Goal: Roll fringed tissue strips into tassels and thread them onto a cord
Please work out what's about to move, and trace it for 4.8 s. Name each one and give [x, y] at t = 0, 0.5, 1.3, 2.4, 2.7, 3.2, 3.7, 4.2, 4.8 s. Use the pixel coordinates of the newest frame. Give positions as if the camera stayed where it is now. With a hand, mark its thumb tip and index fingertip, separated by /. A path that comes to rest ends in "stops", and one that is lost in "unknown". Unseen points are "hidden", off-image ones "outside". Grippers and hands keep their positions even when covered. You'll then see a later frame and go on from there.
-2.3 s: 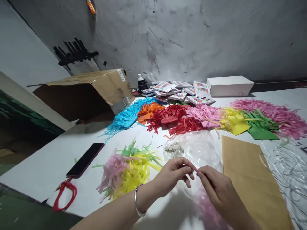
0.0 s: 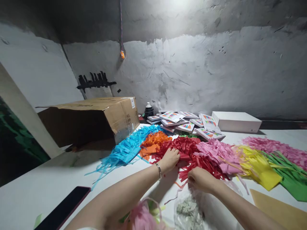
stack of red fringed tissue: [179, 150] [171, 138] hidden outside outside outside outside outside outside
left hand: [184, 160]/[183, 154] [174, 120]/[175, 119] unknown
right hand: [186, 182]/[188, 177] [193, 150]/[190, 141] [179, 213]/[180, 203] unknown

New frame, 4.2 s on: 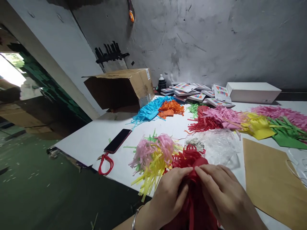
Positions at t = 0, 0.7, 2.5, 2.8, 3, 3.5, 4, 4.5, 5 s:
stack of red fringed tissue: [193, 188] [201, 187] [192, 113] stops
red fringed tissue strip: hidden hidden [256, 178] [258, 196] [256, 201] outside [224, 193] [222, 196] [219, 197]
left hand: [185, 183]/[194, 170] [188, 189]/[204, 194] [253, 185]/[247, 159] [259, 172]/[245, 180] [265, 188]/[269, 199] [259, 225]/[260, 218] [217, 223]/[220, 205] [213, 212]/[218, 208] [209, 202]/[216, 205]
right hand: [208, 181]/[197, 172] [227, 169]/[215, 166] unknown

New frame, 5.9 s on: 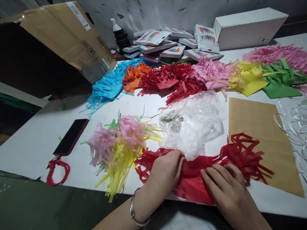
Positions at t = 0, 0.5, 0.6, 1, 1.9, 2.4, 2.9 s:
left hand: [180, 158]/[182, 161] [190, 184]/[193, 183] [188, 185]/[191, 184] [181, 168]/[181, 172] [185, 176]/[185, 179] [183, 169]/[183, 170] [186, 173]/[186, 179]
right hand: [210, 182]/[199, 173] [209, 191]/[199, 180] [214, 191]/[202, 180] [210, 168]/[210, 172] [213, 180]/[205, 177] [202, 181]/[193, 176] [205, 181]/[195, 178]

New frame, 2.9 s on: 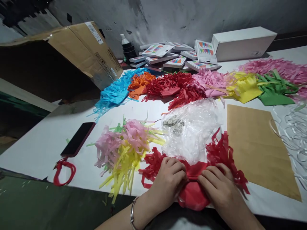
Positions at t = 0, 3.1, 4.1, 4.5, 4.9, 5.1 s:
red fringed tissue strip: [193, 175] [212, 150] [207, 142] [205, 131] [200, 147] [197, 161]
left hand: [187, 176]/[187, 181] [190, 137]/[194, 136] [186, 127]/[190, 129] [204, 133]/[195, 133] [203, 145]/[193, 143] [201, 162]/[191, 154]
right hand: [205, 182]/[196, 181] [207, 152]/[202, 159] [208, 138]/[208, 145] [206, 137]/[204, 145] [201, 149]/[201, 159] [200, 158]/[200, 168]

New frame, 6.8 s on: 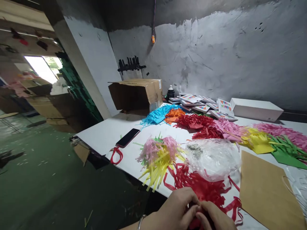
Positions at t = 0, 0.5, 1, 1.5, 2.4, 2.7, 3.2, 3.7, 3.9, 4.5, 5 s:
red fringed tissue strip: [197, 218] [192, 200] [166, 142] [163, 137] stops
red fringed tissue strip: [202, 188] [202, 188] [202, 188] [202, 188] [200, 174] [199, 183] [200, 181] [197, 179] [199, 179] [191, 178] [191, 180]
clear plastic bag of ties: [213, 159] [213, 159] [207, 157] [209, 147] [211, 145] stops
left hand: [196, 209]/[197, 212] [182, 182]/[182, 188] [171, 155]/[172, 144] [168, 161]/[172, 154] [193, 190]/[200, 192] [196, 200]/[200, 184] [200, 203]/[204, 192] [187, 173]/[189, 177] [186, 174]/[188, 177] [189, 180]/[191, 183] [182, 174]/[183, 181]

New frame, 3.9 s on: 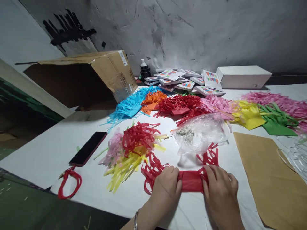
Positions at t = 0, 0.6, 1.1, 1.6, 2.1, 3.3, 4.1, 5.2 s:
red fringed tissue strip: [191, 181] [179, 187] [176, 189] [174, 188] [173, 190] [168, 192] [169, 193] [173, 195]
left hand: [175, 179]/[177, 182] [178, 192]/[182, 196] [168, 188]/[171, 196] [164, 184]/[168, 189] [167, 197]/[174, 196] [172, 193]/[172, 198] [168, 189]/[169, 191] [173, 193]/[174, 199]
right hand: [206, 176]/[203, 170] [186, 199]/[181, 192] [192, 190]/[191, 195] [192, 183]/[191, 192] [195, 199]/[186, 196] [180, 197]/[177, 197] [182, 194]/[179, 198] [190, 193]/[183, 198]

